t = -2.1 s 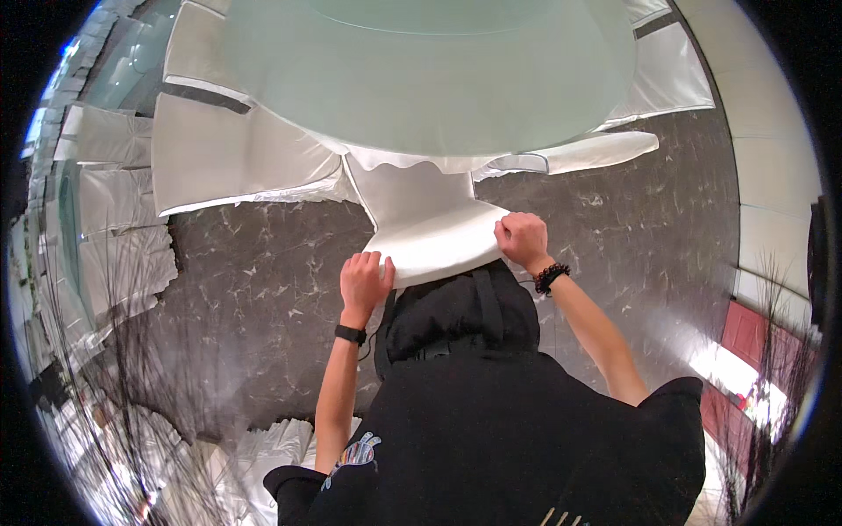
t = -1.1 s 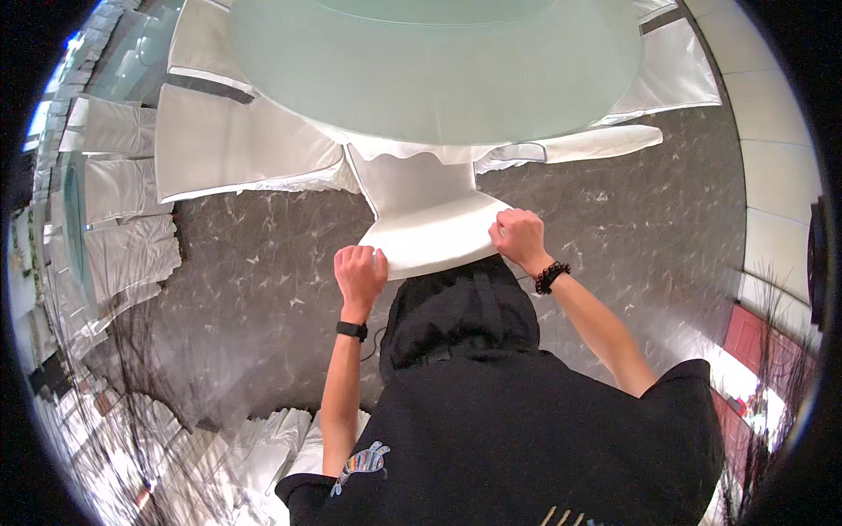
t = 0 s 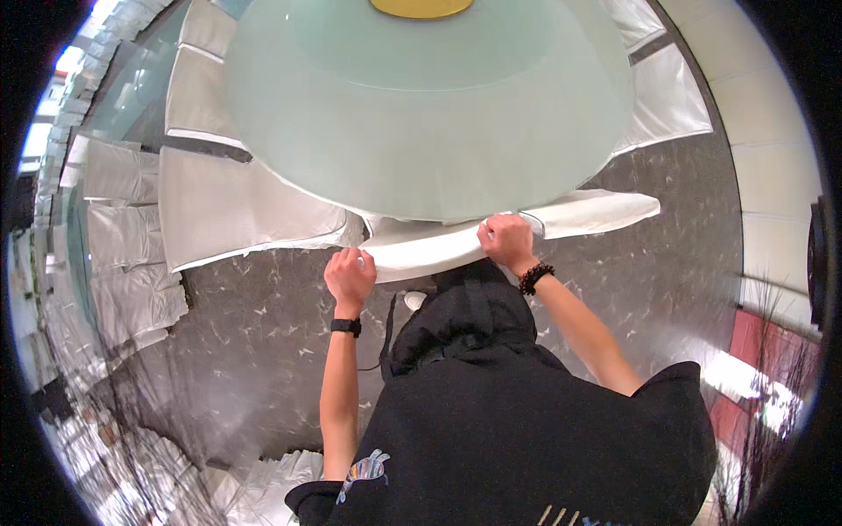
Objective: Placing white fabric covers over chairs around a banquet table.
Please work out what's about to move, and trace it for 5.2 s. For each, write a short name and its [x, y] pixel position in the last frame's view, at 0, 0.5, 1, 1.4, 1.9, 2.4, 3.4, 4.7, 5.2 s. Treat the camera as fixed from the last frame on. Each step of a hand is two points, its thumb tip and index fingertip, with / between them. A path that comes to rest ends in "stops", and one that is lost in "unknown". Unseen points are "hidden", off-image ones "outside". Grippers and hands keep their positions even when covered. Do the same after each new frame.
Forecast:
white covered banquet chair: [424, 247] [424, 245] [411, 243] [345, 239] stops
white covered banquet chair: [197, 99] [197, 99] [197, 99] [197, 99] [197, 99] [197, 99] [197, 99] [217, 101] [215, 110]
left hand: [361, 246]/[358, 252] [359, 252]/[352, 247] [354, 358]/[351, 359] [302, 381]/[306, 382] [223, 336]/[225, 332] [162, 281]/[166, 279] [195, 157]/[192, 160] [199, 130]/[209, 123] [196, 137]/[206, 135]
right hand: [480, 221]/[491, 229] [478, 223]/[488, 230] [494, 209]/[504, 216] [370, 238]/[385, 240] [205, 265]/[215, 239] [191, 262]/[202, 235] [214, 263]/[214, 269] stops

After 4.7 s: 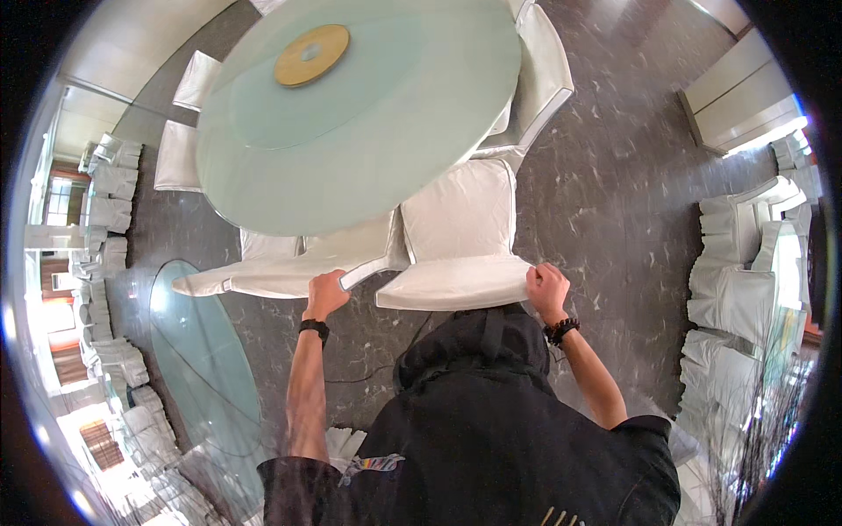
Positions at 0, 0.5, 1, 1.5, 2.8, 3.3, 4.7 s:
white covered banquet chair: [457, 252] [460, 251] [460, 257] [456, 261] [472, 304] [473, 312] [462, 278]
white covered banquet chair: [322, 263] [332, 268] [332, 280] stops
left hand: [348, 287]/[346, 272] [358, 287]/[361, 274] [352, 300]/[348, 282] [369, 294]/[369, 301] [415, 271]/[419, 279] [420, 283]/[426, 275] [426, 287]/[438, 278]
right hand: [533, 266]/[537, 275] [533, 270]/[538, 280] [529, 274]/[533, 279] [544, 277]/[550, 280] [514, 274]/[518, 287] [514, 272]/[526, 285] [500, 287]/[479, 283]

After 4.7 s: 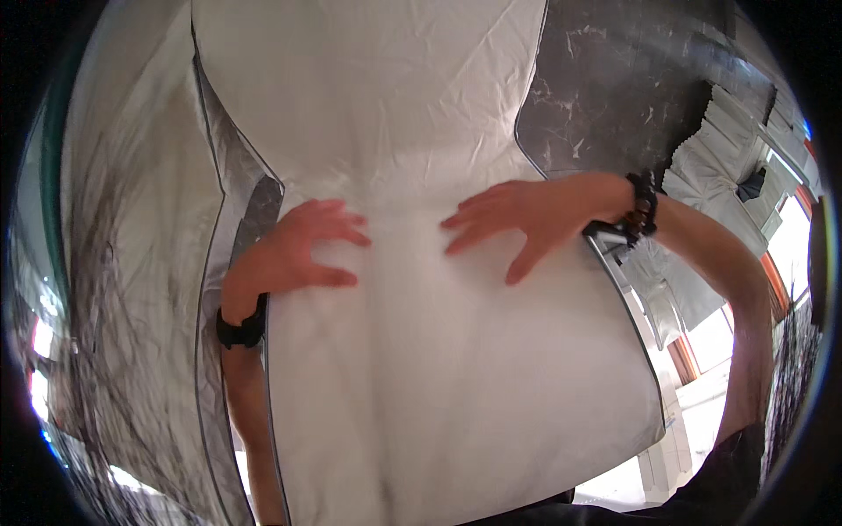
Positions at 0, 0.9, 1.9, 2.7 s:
white covered banquet chair: [421, 250] [425, 244] [444, 237] [444, 237]
left hand: [333, 251]/[353, 222] [311, 175]/[322, 173] [320, 367]/[331, 364] [164, 452]/[137, 452]
right hand: [513, 269]/[457, 237] [505, 146]/[517, 153] [648, 347]/[647, 318] [290, 489]/[270, 506]

